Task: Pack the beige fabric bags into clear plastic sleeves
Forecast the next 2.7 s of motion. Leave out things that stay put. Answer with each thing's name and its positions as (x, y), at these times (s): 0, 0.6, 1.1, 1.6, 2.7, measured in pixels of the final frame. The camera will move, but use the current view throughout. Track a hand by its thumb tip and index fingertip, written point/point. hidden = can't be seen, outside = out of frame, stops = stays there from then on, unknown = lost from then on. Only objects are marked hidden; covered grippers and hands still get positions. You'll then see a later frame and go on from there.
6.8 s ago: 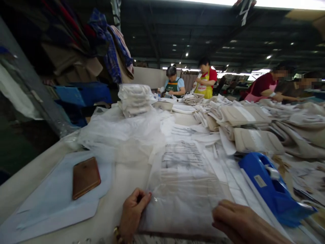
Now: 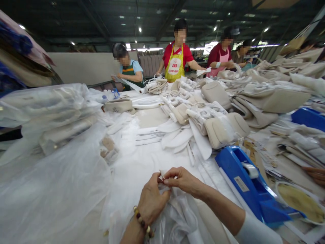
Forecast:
beige fabric bag with wrapped handles: (175, 224) (176, 226) (180, 227) (168, 236) (161, 232)
left hand: (167, 190)/(166, 178) (170, 189)/(170, 185) (172, 188)/(170, 183) (155, 173)/(162, 181) (124, 195)/(123, 188)
right hand: (164, 182)/(163, 182) (174, 182)/(165, 172) (172, 185)/(170, 188) (176, 183)/(176, 189) (185, 197)/(183, 203)

